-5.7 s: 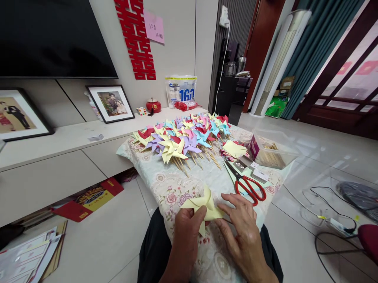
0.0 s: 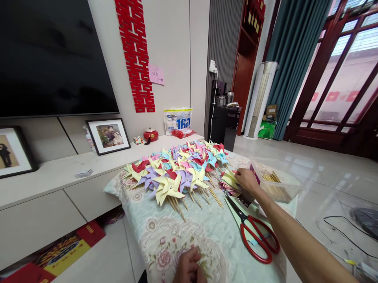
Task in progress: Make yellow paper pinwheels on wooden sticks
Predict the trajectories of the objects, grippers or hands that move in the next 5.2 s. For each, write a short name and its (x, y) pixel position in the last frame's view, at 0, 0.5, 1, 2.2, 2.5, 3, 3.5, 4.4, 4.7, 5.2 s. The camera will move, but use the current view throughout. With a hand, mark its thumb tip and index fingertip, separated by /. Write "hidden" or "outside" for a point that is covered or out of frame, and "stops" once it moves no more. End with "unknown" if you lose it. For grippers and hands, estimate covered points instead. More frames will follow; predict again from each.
yellow paper square: (231, 180) (236, 171) (221, 191) (205, 238) (208, 240) (206, 244) (208, 243) (213, 261) (208, 262) (209, 263)
right hand: (234, 176)/(236, 174) (241, 169)/(241, 173) (231, 193)/(232, 197) (224, 224)/(222, 208) (216, 229)/(219, 207) (214, 234)/(214, 211) (215, 234)/(215, 211) (215, 238)/(211, 218) (210, 250)/(207, 223) (211, 252)/(206, 224)

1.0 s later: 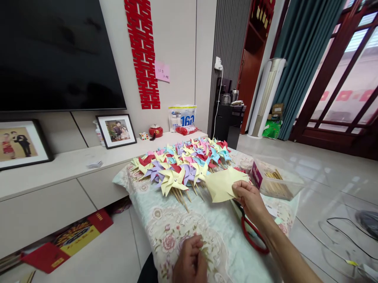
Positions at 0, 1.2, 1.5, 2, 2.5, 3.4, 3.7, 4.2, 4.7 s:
yellow paper square: (223, 185) (207, 226) (210, 228) (207, 231) (210, 231) (214, 246) (209, 248) (210, 248) (213, 249)
right hand: (233, 186)/(234, 190) (225, 215)/(223, 200) (218, 218)/(221, 200) (215, 223)/(216, 203) (216, 223)/(217, 203) (216, 226)/(213, 209) (212, 237)/(209, 214) (212, 238)/(208, 215) (212, 233)/(208, 215)

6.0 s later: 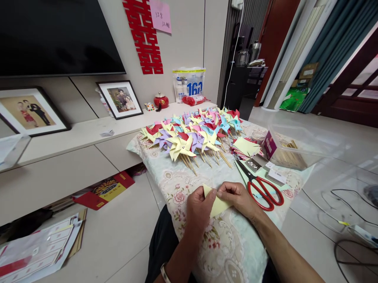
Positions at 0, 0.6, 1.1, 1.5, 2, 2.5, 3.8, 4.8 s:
yellow paper square: (217, 204) (216, 199) (217, 200) (215, 199) (218, 196) (221, 187) (218, 184) (214, 183)
left hand: (217, 189)/(214, 195) (216, 188)/(214, 184) (218, 188)/(216, 192) (217, 187)/(214, 190) (222, 193)/(218, 189) (220, 196)/(217, 192) (216, 193)/(206, 183) (218, 196)/(214, 194)
right hand: (216, 192)/(220, 198) (218, 191)/(222, 197) (218, 191)/(222, 197) (218, 192)/(221, 197) (219, 189)/(222, 195) (224, 181)/(226, 188) (226, 182)/(227, 185) (223, 189)/(220, 190)

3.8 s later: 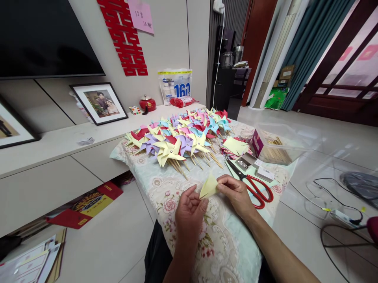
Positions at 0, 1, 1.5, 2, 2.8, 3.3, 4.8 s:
yellow paper square: (209, 188) (204, 188) (206, 192) (207, 195) (210, 201) (207, 195) (206, 213)
left hand: (207, 199)/(197, 188) (209, 202)/(205, 200) (204, 199)/(202, 202) (206, 200)/(199, 191) (205, 203)/(207, 191) (209, 196)/(206, 198) (200, 213)/(203, 212)
right hand: (216, 186)/(218, 189) (213, 193)/(210, 195) (212, 195)/(211, 197) (210, 196)/(212, 188) (209, 194)/(212, 199) (213, 191)/(215, 195) (211, 212)/(208, 217)

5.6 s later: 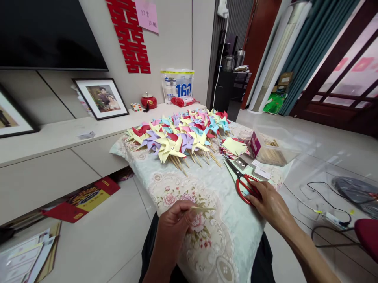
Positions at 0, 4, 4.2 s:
yellow paper square: (201, 209) (194, 222) (200, 219)
red-handled scissors: (243, 180) (245, 251) (242, 229)
left hand: (197, 209)/(196, 209) (192, 222)/(194, 221) (194, 218)/(195, 218)
right hand: (250, 192)/(248, 182) outside/(241, 275) (230, 258)/(227, 239)

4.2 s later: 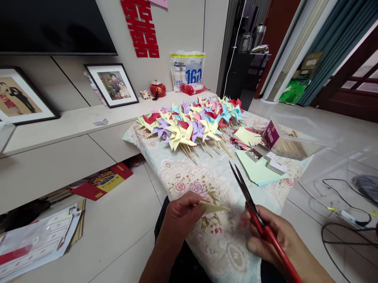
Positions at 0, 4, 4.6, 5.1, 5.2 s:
yellow paper square: (213, 208) (201, 206) (212, 197) (219, 180) (220, 175)
red-handled scissors: (259, 221) (273, 238) (261, 172) (256, 172) (257, 171)
left hand: (207, 206)/(207, 206) (191, 201)/(196, 202) (212, 194)/(207, 186) (218, 175)/(216, 175) (217, 171)/(217, 172)
right hand: (244, 247)/(240, 228) (270, 260)/(278, 268) (263, 177)/(267, 180) (263, 179)/(265, 180) (262, 176)/(262, 177)

